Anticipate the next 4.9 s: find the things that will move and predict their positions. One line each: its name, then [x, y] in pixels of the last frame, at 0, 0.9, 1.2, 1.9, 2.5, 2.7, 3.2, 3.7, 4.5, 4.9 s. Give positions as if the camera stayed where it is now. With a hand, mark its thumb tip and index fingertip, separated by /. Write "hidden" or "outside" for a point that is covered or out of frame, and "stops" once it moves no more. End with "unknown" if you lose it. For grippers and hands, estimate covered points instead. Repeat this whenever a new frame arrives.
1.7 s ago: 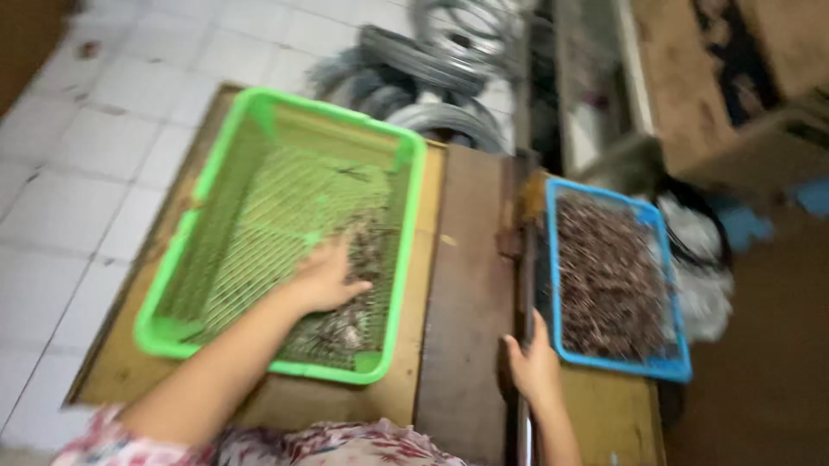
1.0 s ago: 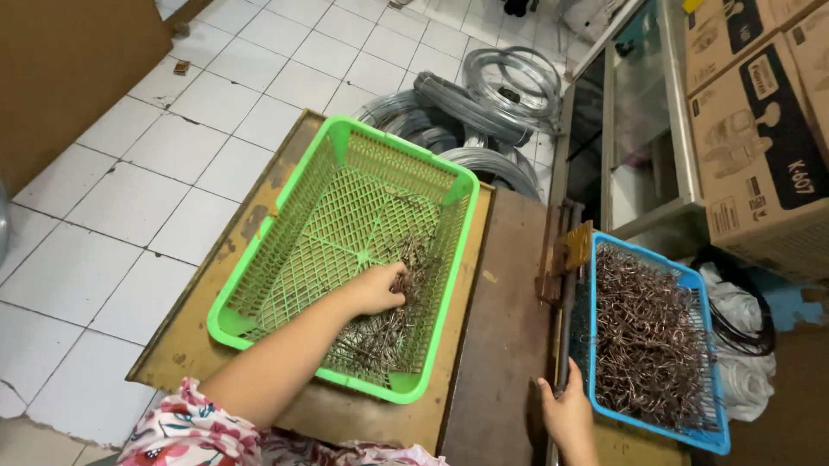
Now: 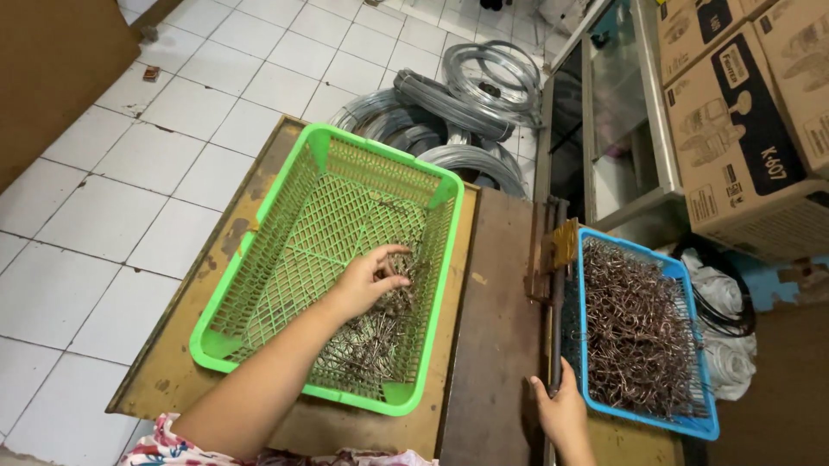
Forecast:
metal press lever: [556, 353] [552, 350] [551, 348] [544, 356] [571, 353] [569, 353] [574, 349] [568, 349] [558, 346] [552, 352]
bent copper wire piece: [387, 271] [388, 258] [392, 262] [478, 256] [520, 262] [518, 260] [521, 257] [539, 266] [546, 266] [562, 268]
left hand: [405, 280]/[408, 247] [386, 255]/[388, 254] [383, 272]/[387, 239] [462, 264]/[468, 255] [493, 261]/[501, 259] [491, 256]/[498, 255] [493, 254]/[499, 251] [513, 260]/[521, 259] [519, 264]/[526, 261] [571, 314]/[590, 302]
right hand: [536, 382]/[561, 361] [532, 381]/[558, 359] [532, 377]/[557, 355] [524, 388]/[554, 354] [549, 391]/[576, 356] [550, 394]/[574, 356] [555, 393]/[579, 355] [552, 395]/[574, 355] [545, 392]/[567, 357] [538, 391]/[558, 364]

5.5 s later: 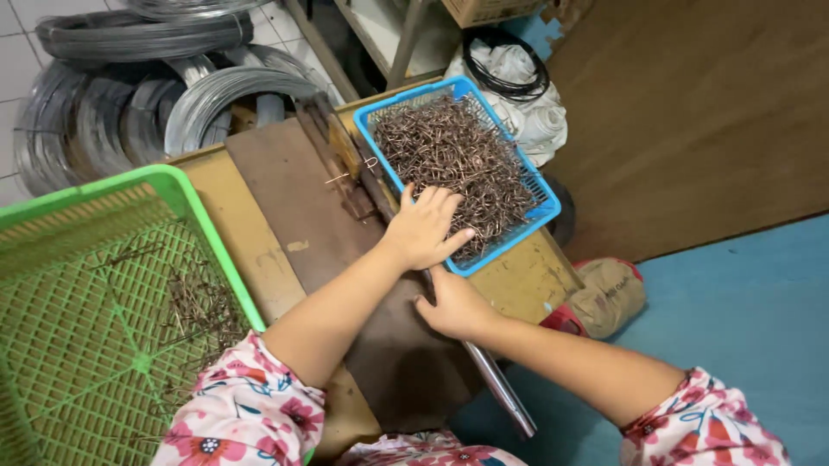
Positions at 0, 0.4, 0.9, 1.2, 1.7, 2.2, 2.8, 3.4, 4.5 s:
bent copper wire piece: [351, 171] [351, 171] [351, 171] [351, 171] [351, 171] [351, 171] [344, 177] [340, 177] [503, 175]
left hand: [471, 235]/[458, 199] [469, 238]/[461, 197] [469, 243]/[467, 195] [469, 243]/[467, 194] [468, 242]/[465, 192] [457, 232]/[453, 191] [322, 178]/[320, 173] [331, 181]/[330, 175] [439, 158]/[397, 68]
right hand: [416, 300]/[426, 265] [417, 295]/[428, 280] [416, 292]/[427, 289] [413, 291]/[427, 290] [412, 288]/[425, 286] [417, 289]/[425, 276] [417, 294]/[411, 245] [420, 295]/[418, 235] [413, 298]/[423, 243]

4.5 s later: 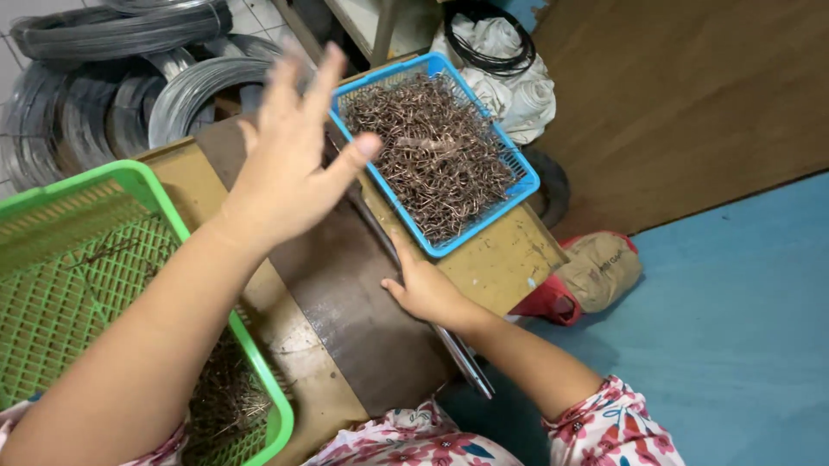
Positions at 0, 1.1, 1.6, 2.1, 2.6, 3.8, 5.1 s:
metal press lever: [377, 229] [390, 232] [378, 221] [379, 230] [374, 224] [377, 228] [388, 246]
bent copper wire piece: hidden hidden hidden hidden hidden [104, 347] [284, 224]
left hand: [378, 136]/[338, 50] [224, 356]/[129, 338] [219, 382]/[187, 356] [188, 372]/[187, 359] [241, 386]/[223, 348] [51, 360]/[84, 319] [263, 253]/[268, 241]
right hand: [389, 284]/[397, 230] [401, 276]/[400, 224] [396, 266]/[392, 214] [393, 275]/[389, 220] [390, 274]/[388, 219] [387, 275]/[389, 220] [402, 296]/[392, 237]

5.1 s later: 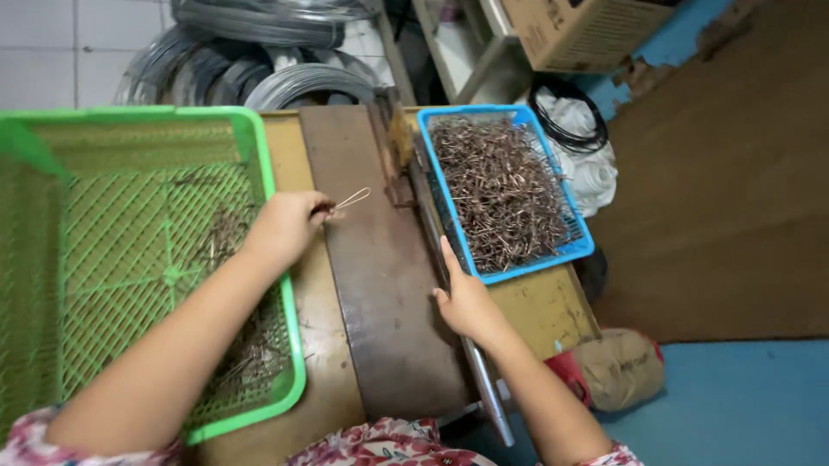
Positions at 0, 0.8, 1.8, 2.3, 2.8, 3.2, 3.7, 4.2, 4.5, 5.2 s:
metal press lever: [438, 246] [448, 232] [444, 237] [444, 244] [440, 244] [437, 250] [435, 247] [434, 246] stops
bent copper wire piece: [348, 201] [375, 167] [403, 160] stops
left hand: [324, 219]/[331, 211] [363, 176]/[368, 168] [385, 168]/[393, 161] [491, 231]/[495, 210] [503, 244]/[501, 214] [500, 248]/[501, 218] [496, 249]/[501, 216] [496, 254]/[499, 217] [496, 252]/[498, 217] [402, 206]/[389, 174]
right hand: [437, 296]/[444, 240] [449, 284]/[454, 235] [446, 292]/[453, 242] [436, 292]/[451, 278] [434, 291]/[447, 285] [431, 288]/[445, 302] [443, 298]/[444, 295] [443, 294]/[445, 294] [436, 288]/[443, 304] [438, 288]/[445, 243]

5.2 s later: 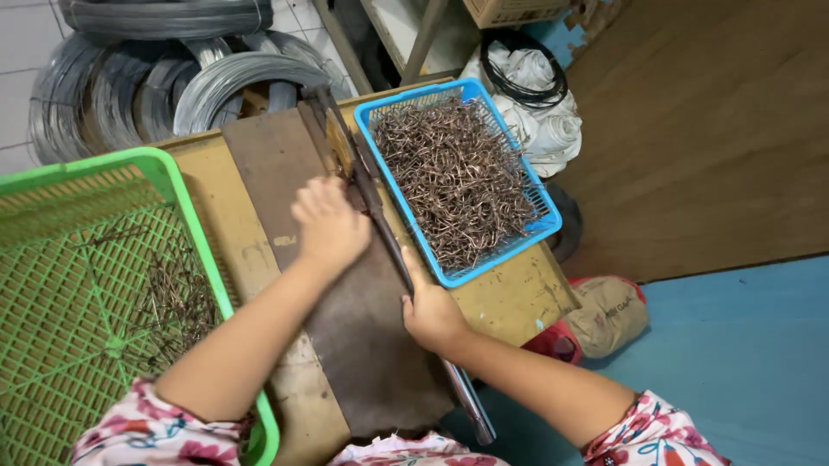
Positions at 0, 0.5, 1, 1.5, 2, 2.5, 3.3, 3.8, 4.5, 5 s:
metal press lever: [394, 249] [394, 247] [405, 235] [408, 244] [397, 257] [399, 256] [399, 246] [402, 236] stops
bent copper wire piece: [343, 173] [340, 170] [333, 177] [343, 226] [421, 196] hidden hidden hidden hidden hidden
left hand: [357, 213]/[337, 181] [328, 166]/[325, 168] [324, 178]/[323, 172] [326, 216]/[325, 219] [412, 187]/[389, 201] [380, 263]/[344, 176] [211, 354]/[151, 328] [212, 312]/[199, 296] [178, 307]/[175, 309] [167, 312]/[173, 281]
right hand: [407, 300]/[408, 250] [403, 299]/[399, 249] [414, 293]/[411, 230] [411, 301]/[416, 239] [396, 316]/[404, 258] [402, 311]/[413, 256] [402, 292]/[408, 238] [406, 285]/[413, 233] stops

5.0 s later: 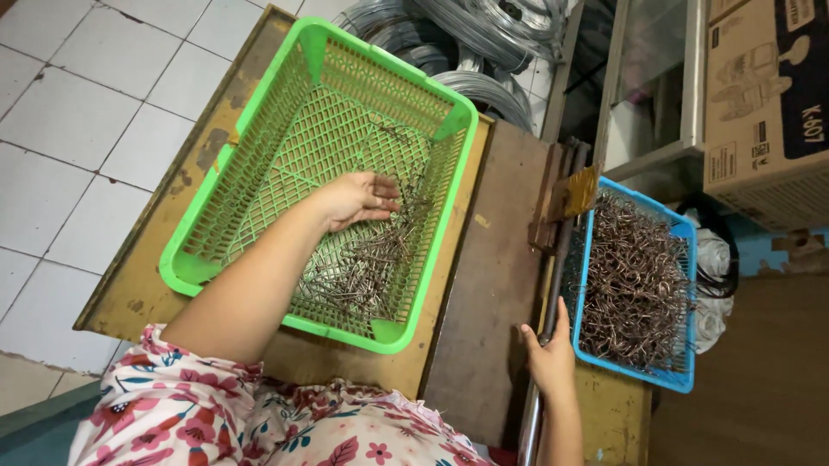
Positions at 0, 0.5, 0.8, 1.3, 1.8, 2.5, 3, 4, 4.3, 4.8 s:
metal press lever: [553, 293] [549, 304] [570, 301] [587, 301] [583, 306] [571, 305] [557, 307] [547, 302] stops
bent copper wire piece: [400, 197] [450, 202] [516, 211] [525, 213] [545, 218] [561, 220] [572, 225] stops
left hand: [382, 201]/[395, 186] [425, 227]/[433, 203] [488, 215]/[493, 214] [506, 209]/[511, 208] [528, 216]/[533, 214] [537, 219]/[543, 217] [610, 295]/[642, 284] [598, 344]/[620, 314] [598, 346]/[625, 315] [598, 341]/[629, 310]
right hand: [527, 332]/[561, 300] [519, 332]/[557, 300] [538, 334]/[576, 300] [554, 342]/[589, 304] [557, 346]/[587, 310] [544, 347]/[574, 311] [533, 346]/[557, 322] [524, 343]/[536, 348] [522, 340]/[528, 349] [521, 344]/[528, 352]

